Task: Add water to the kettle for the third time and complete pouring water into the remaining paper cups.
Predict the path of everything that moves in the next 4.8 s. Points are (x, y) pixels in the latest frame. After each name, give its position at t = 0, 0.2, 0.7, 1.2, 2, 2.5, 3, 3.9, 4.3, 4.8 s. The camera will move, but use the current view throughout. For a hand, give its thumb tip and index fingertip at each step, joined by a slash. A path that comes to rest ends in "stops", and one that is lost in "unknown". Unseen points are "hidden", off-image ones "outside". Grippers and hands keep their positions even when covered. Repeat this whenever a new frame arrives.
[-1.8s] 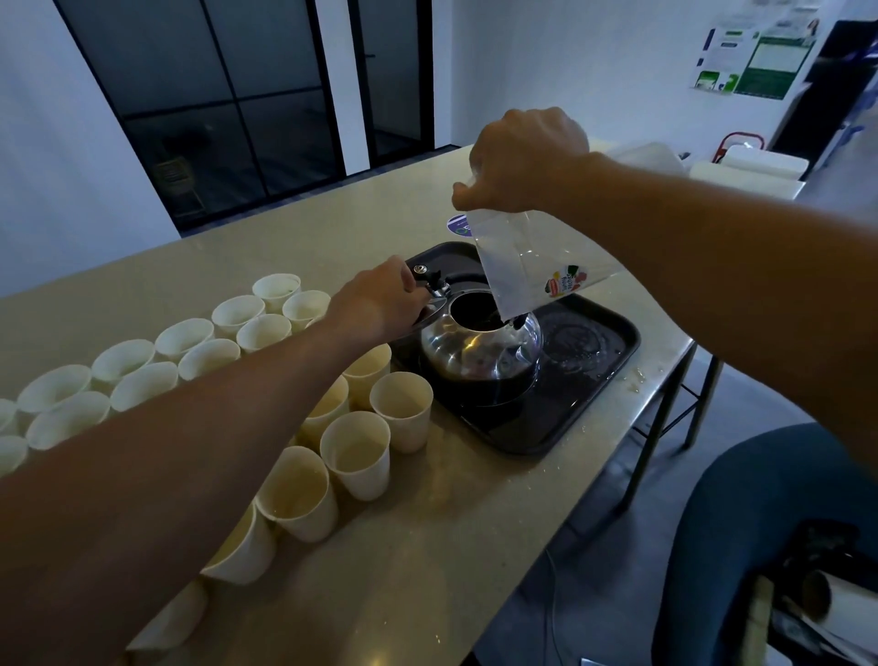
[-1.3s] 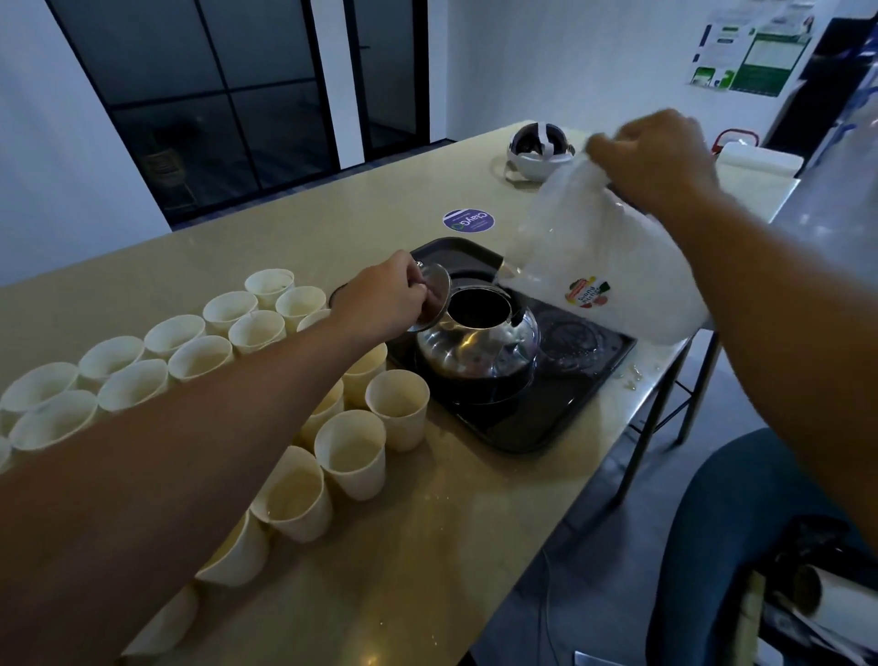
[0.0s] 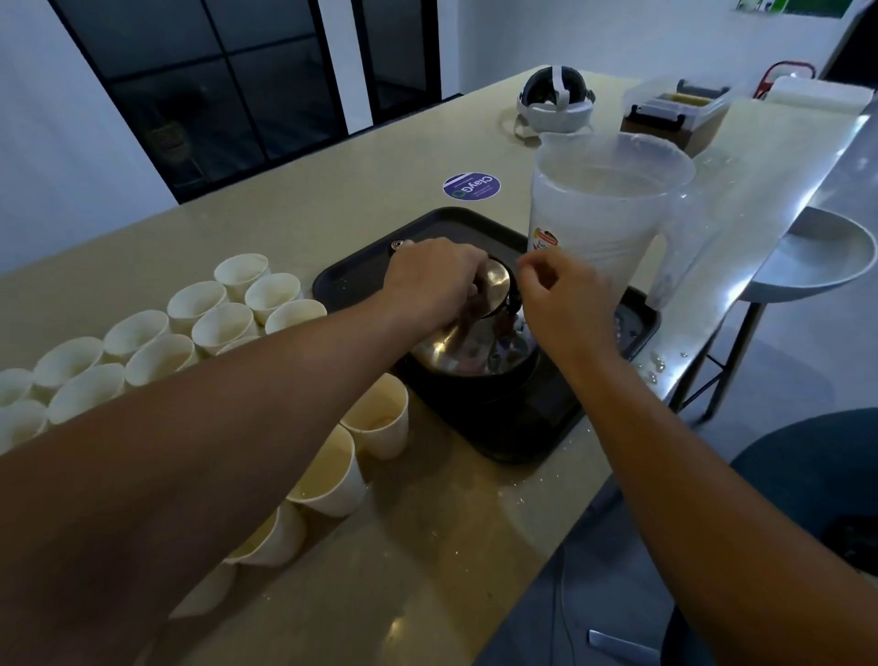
stainless steel kettle: (475, 338) (475, 338) (475, 338) (475, 338) (451, 338) (388, 266) (309, 220) (280, 210) (286, 207) (291, 206)
steel kettle lid with black knob: (487, 287) (487, 290) (491, 300) (470, 296) (470, 296) (428, 217) (350, 171) (289, 173) stops
left hand: (476, 279)/(483, 262) (472, 275)/(491, 265) (487, 283)/(474, 279) (436, 286)/(469, 260) (147, 265)/(189, 267) (90, 214)/(146, 218) (160, 166)/(195, 151) (231, 187)/(225, 164) (231, 190)/(225, 174) (219, 198)/(229, 181)
right hand: (526, 262)/(517, 259) (530, 236)/(518, 227) (530, 266)/(521, 257) (489, 225)/(472, 224) (443, 235)/(451, 236) (389, 137)/(404, 132) (294, 100)/(307, 96) (224, 138)/(236, 131) (222, 149)/(231, 138) (219, 159)/(229, 148)

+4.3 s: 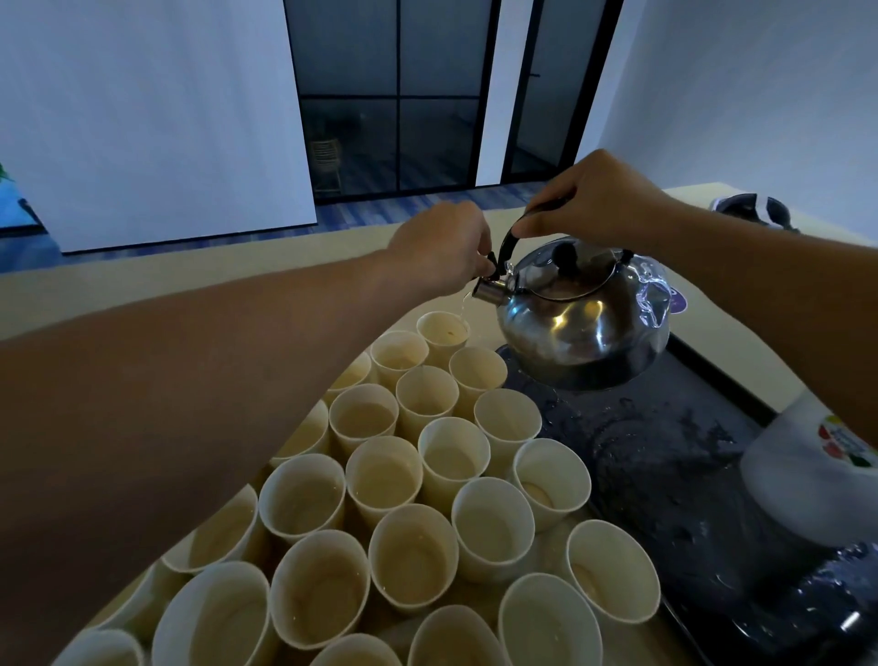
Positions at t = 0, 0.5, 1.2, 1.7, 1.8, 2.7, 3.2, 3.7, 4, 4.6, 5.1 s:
stainless steel kettle: (583, 316) (586, 315) (582, 322) (616, 324) (623, 333) (668, 350) (679, 348) (683, 365) (729, 397) (754, 442) (768, 445)
steel kettle lid with black knob: (567, 269) (564, 270) (570, 273) (605, 269) (612, 275) (635, 290) (640, 286) (661, 292) (700, 307) (702, 350) (705, 349)
left hand: (492, 264)/(485, 245) (473, 267)/(483, 250) (463, 247)/(494, 233) (490, 235)/(519, 230) (500, 241)/(524, 237) (510, 276)/(535, 267) (515, 281)/(538, 270) (524, 252)/(561, 238) (544, 257)/(578, 247) (545, 323)/(576, 304) (549, 336)/(575, 314)
right hand: (515, 229)/(520, 218) (508, 238)/(513, 227) (526, 220)/(532, 214) (560, 211)/(561, 203) (563, 218)/(565, 208) (571, 251)/(572, 238) (573, 252)/(575, 240) (617, 223)/(619, 215) (647, 228)/(646, 215) (627, 294)/(624, 276) (623, 301)/(622, 285)

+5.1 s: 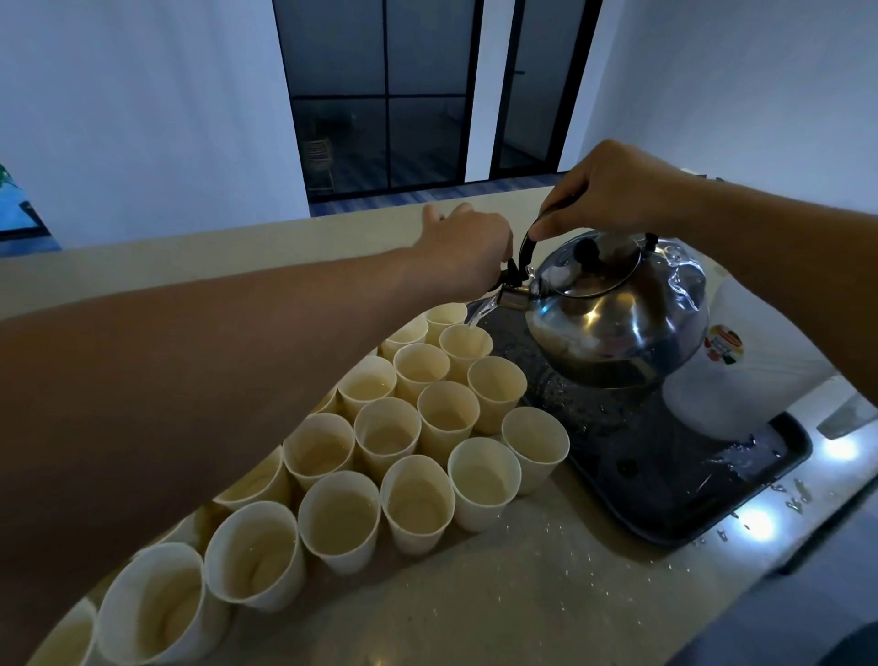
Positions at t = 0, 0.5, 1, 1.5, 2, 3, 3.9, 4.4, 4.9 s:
stainless steel kettle: (615, 312) (618, 315) (610, 318) (643, 354) (659, 357) (672, 377) (721, 405) (726, 410) (713, 429)
steel kettle lid with black knob: (590, 262) (592, 266) (604, 265) (625, 305) (629, 314) (667, 321) (687, 357) (694, 361) (710, 366)
left hand: (485, 264)/(507, 249) (492, 266)/(509, 254) (495, 244)/(524, 233) (506, 282)/(534, 285) (508, 309)/(537, 308) (532, 283)/(573, 292) (550, 330)/(592, 358) (553, 335)/(596, 361) (577, 305)/(619, 322)
right hand: (530, 229)/(534, 221) (532, 234)/(536, 226) (559, 211)/(563, 205) (570, 261)/(571, 251) (563, 282)/(563, 274) (623, 274)/(609, 260) (610, 329)/(606, 321) (619, 337)/(606, 326) (666, 296)/(669, 305)

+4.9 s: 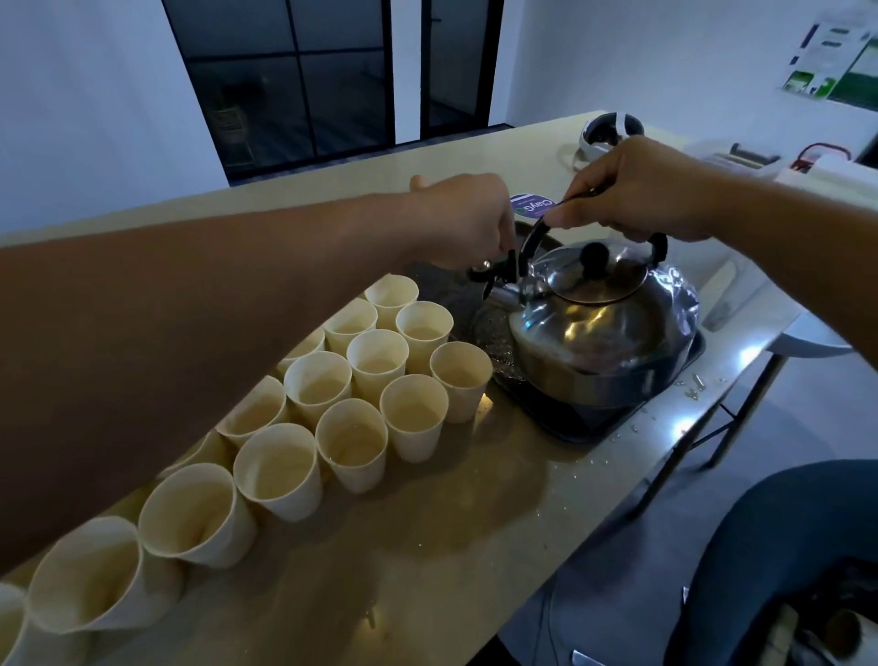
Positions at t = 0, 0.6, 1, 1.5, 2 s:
stainless steel kettle: (602, 327) (592, 343) (588, 346) (581, 351) (581, 351)
steel kettle lid with black knob: (594, 271) (602, 296) (595, 306) (588, 312) (588, 312)
left hand: (477, 231)/(519, 244) (554, 278)/(541, 270) (568, 321)/(542, 281) (550, 321)/(538, 269) (545, 313)/(536, 266)
right hand: (548, 210)/(558, 221) (588, 226)/(615, 258) (581, 247)/(610, 275) (576, 256)/(597, 280) (573, 256)/(599, 281)

